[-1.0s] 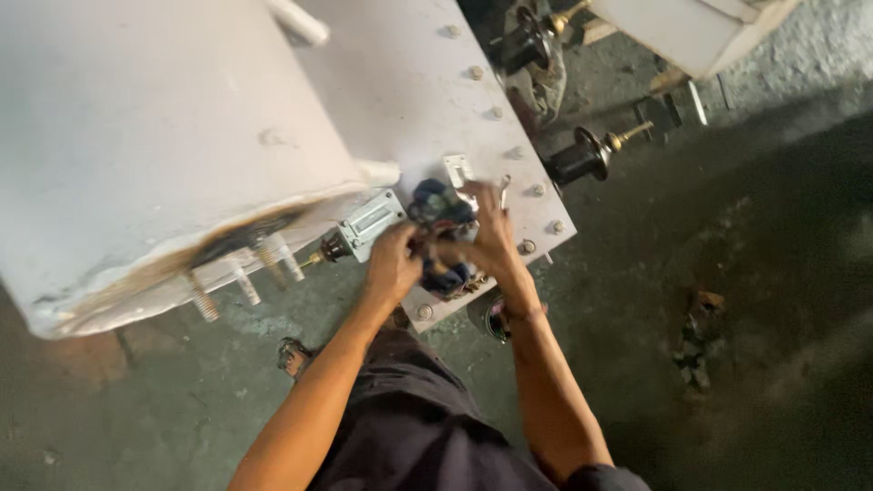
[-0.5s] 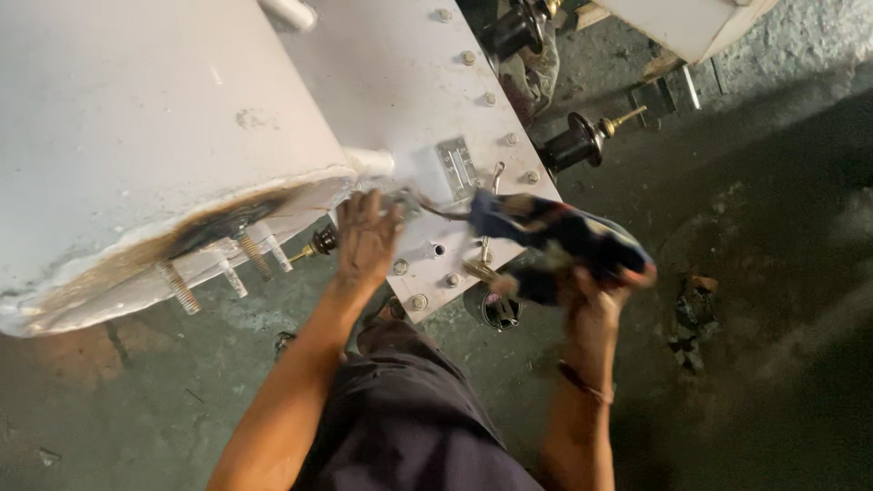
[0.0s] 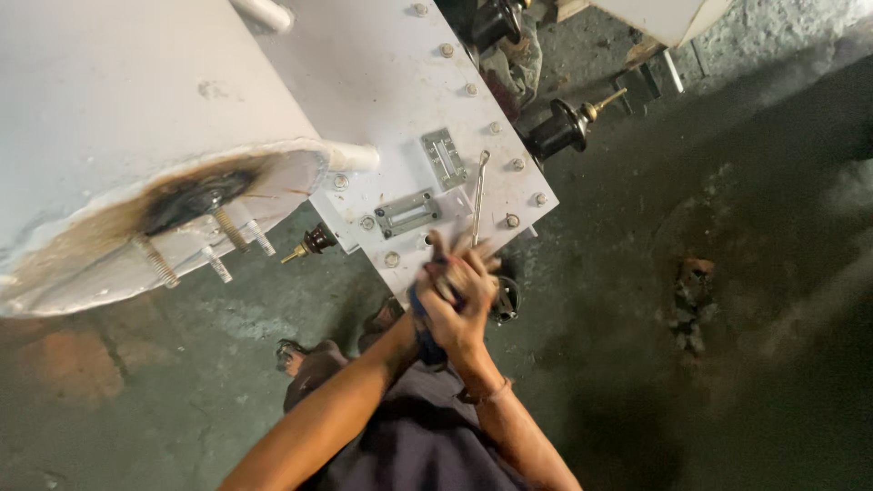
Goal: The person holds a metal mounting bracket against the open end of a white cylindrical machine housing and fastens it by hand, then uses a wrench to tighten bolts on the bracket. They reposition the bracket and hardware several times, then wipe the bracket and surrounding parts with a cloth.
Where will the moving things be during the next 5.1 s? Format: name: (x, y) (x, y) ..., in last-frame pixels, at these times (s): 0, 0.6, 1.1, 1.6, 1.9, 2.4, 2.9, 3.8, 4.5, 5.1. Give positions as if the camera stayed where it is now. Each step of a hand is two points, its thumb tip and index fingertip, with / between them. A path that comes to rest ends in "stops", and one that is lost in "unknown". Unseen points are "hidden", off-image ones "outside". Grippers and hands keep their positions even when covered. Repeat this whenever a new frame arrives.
dark blue patterned cloth: (434, 316) (338, 322) (322, 332) (404, 306) (383, 215) (314, 199) (339, 154) (212, 277) (318, 198) (309, 209)
left hand: (438, 233)/(464, 213) (308, 310)/(322, 297) (301, 330)/(297, 289) (397, 270)/(401, 234) (370, 324)/(371, 279) (266, 349)/(282, 331) (214, 377)/(234, 356) (219, 370)/(240, 349) (232, 382)/(245, 365) (249, 381)/(261, 362)
right hand: (443, 276)/(455, 270) (413, 163)/(450, 146) (394, 193)/(416, 172) (414, 272)/(411, 228) (378, 180)/(418, 177) (333, 161)/(356, 131) (328, 126)/(376, 101) (196, 279)/(213, 260) (324, 209)/(359, 173) (310, 177)/(325, 165)

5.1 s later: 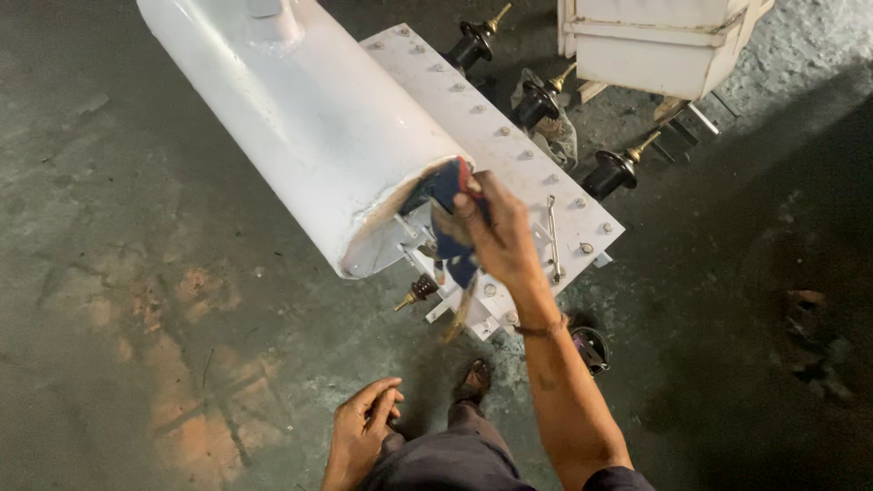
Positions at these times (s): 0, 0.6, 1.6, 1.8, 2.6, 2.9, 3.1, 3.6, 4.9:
dark blue patterned cloth: (450, 225) (412, 260) (442, 245) (311, 347) (470, 270) (480, 359) (535, 340) (514, 376) (468, 323)
left hand: (393, 394)/(398, 381) (391, 385)/(397, 371) (375, 395)/(380, 383) (378, 383)/(383, 375) (390, 364)/(402, 355) (462, 335)/(501, 335) (509, 345)/(510, 324) (519, 344)/(513, 348) (476, 302)/(472, 297)
right hand: (452, 201)/(458, 196) (393, 283)/(418, 283) (420, 260)/(436, 261) (373, 316)/(385, 309) (458, 284)/(472, 273) (445, 392)/(476, 335) (552, 349)/(503, 312) (550, 323)/(547, 297) (497, 292)/(450, 302)

